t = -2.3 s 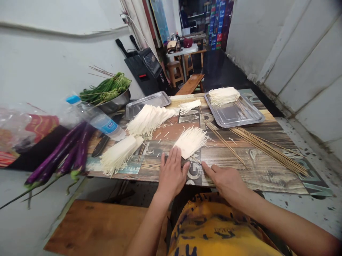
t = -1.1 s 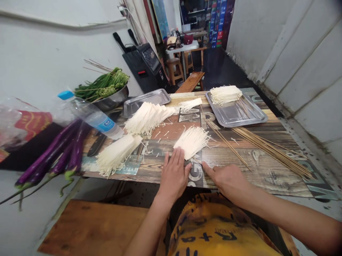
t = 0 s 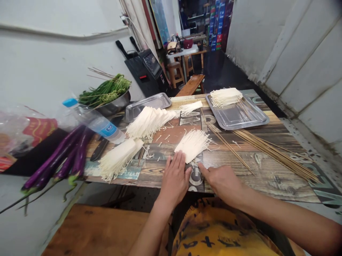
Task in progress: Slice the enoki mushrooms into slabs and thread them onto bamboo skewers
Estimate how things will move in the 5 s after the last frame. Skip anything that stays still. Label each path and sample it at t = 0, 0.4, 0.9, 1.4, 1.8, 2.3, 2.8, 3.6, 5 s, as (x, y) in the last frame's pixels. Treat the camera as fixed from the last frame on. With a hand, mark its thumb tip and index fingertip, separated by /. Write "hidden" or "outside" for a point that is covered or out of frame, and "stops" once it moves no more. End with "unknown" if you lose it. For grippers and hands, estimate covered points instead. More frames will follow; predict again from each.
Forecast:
white enoki mushroom slab: (192, 145) (192, 145) (193, 145) (193, 145) (193, 145) (193, 145) (193, 144) (206, 109) (186, 142)
bamboo skewer: (196, 162) (194, 160) (201, 167) (201, 167) (200, 166) (199, 164) (196, 162) (222, 108) (202, 148)
right hand: (210, 176)/(200, 164) (205, 171)/(197, 161) (221, 182)/(208, 170) (224, 184)/(208, 172) (222, 181)/(207, 168) (218, 178)/(205, 166) (209, 172)/(200, 163) (229, 110)/(223, 112) (206, 153)/(205, 154)

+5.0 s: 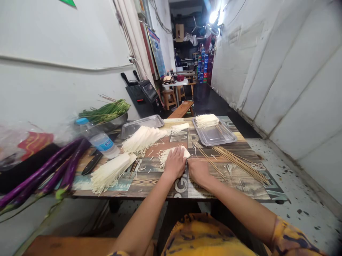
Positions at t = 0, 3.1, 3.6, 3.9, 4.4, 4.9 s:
white enoki mushroom slab: (174, 155) (208, 119) stops
white enoki mushroom slab: (110, 171) (118, 167) (111, 166) (97, 155) (174, 164) (177, 166)
bamboo skewer: hidden hidden hidden hidden (227, 168) (209, 187)
left hand: (185, 157)/(184, 148) (122, 166)/(128, 154) (113, 154)/(114, 156) (93, 150)/(93, 148) (183, 167)/(183, 159) (185, 173)/(182, 158)
right hand: (190, 164)/(190, 165) (235, 177)/(235, 171) (232, 179)/(231, 176) unknown

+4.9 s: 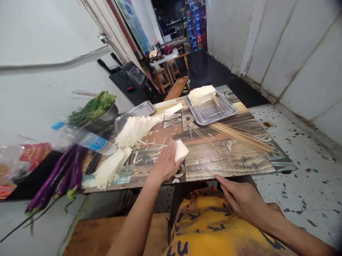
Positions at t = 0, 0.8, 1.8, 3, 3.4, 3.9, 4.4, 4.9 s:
bamboo skewer: (206, 169) (202, 170) (200, 169) (193, 165) (196, 168) (193, 166) stops
left hand: (182, 158)/(177, 143) (182, 157)/(177, 143) (184, 156)/(178, 143) (193, 163)/(183, 149) (185, 158)/(179, 145) (187, 158)/(180, 146) (184, 158)/(177, 145) (182, 156)/(177, 145)
right hand: (227, 188)/(213, 174) (227, 193)/(212, 180) (222, 192)/(211, 180) (208, 187)/(198, 173) (213, 191)/(202, 176) (209, 188)/(198, 174) (206, 184)/(197, 171) (208, 190)/(198, 174)

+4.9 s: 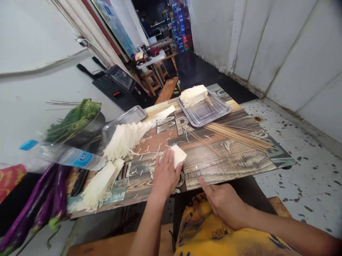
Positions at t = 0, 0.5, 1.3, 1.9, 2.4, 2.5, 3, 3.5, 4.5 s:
white enoki mushroom slab: (170, 159) (170, 158) (164, 156) (158, 153) (149, 154) (155, 142) (159, 132) (163, 157) (164, 157)
bamboo skewer: (192, 171) (191, 171) (187, 167) (168, 158) (160, 160) (169, 139) (169, 131) (177, 157) (181, 162)
right hand: (212, 196)/(198, 180) (209, 193)/(196, 179) (199, 181)/(192, 171) (174, 163)/(168, 163) (168, 165)/(165, 164) (177, 146)/(174, 145) (176, 137)/(171, 134) (182, 164)/(180, 161) (189, 170)/(187, 170)

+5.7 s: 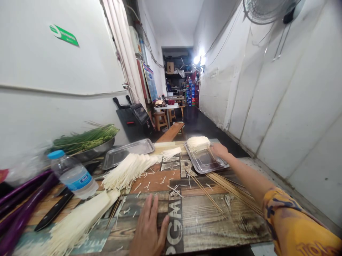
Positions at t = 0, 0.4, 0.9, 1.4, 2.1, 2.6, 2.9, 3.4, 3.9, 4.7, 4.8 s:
white enoki mushroom slab: (77, 224) (77, 224) (88, 213) (62, 202) (170, 206) stops
bamboo skewer: hidden hidden (221, 180) (217, 201) (198, 227) (196, 228) (195, 229) (195, 229) stops
left hand: (164, 217)/(157, 196) (164, 216)/(161, 198) (108, 205)/(107, 190) (54, 199)/(64, 200) (182, 216)/(173, 194) (177, 214)/(172, 196) (177, 214)/(172, 196) unknown
right hand: (212, 146)/(215, 148) (227, 185)/(231, 189) (228, 184)/(229, 188) (226, 215)/(222, 211) (216, 249)/(204, 236) (215, 254)/(204, 240) (213, 253)/(203, 239) (213, 255)/(204, 240) (214, 255)/(203, 240) (210, 255)/(201, 240) (210, 255)/(200, 240)

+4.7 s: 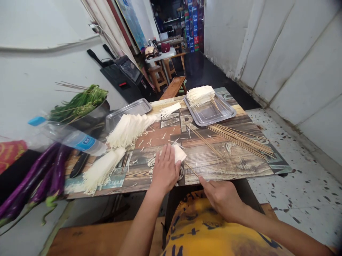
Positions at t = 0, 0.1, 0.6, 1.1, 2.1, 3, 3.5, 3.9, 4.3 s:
bamboo skewer: (193, 171) (193, 171) (194, 172) (192, 172) (192, 171) (190, 170) (189, 169) (187, 168) (186, 166)
left hand: (179, 161)/(174, 147) (180, 162)/(178, 147) (188, 172)/(182, 155) (187, 172)/(183, 155) (186, 170)/(181, 154) (182, 168)/(178, 152) (182, 164)/(177, 150) stops
right hand: (208, 187)/(200, 178) (207, 188)/(200, 178) (214, 195)/(202, 182) (210, 194)/(199, 181) (211, 195)/(199, 179) (204, 190)/(194, 174) (203, 189)/(193, 175) (200, 187)/(191, 174) (194, 181)/(187, 171)

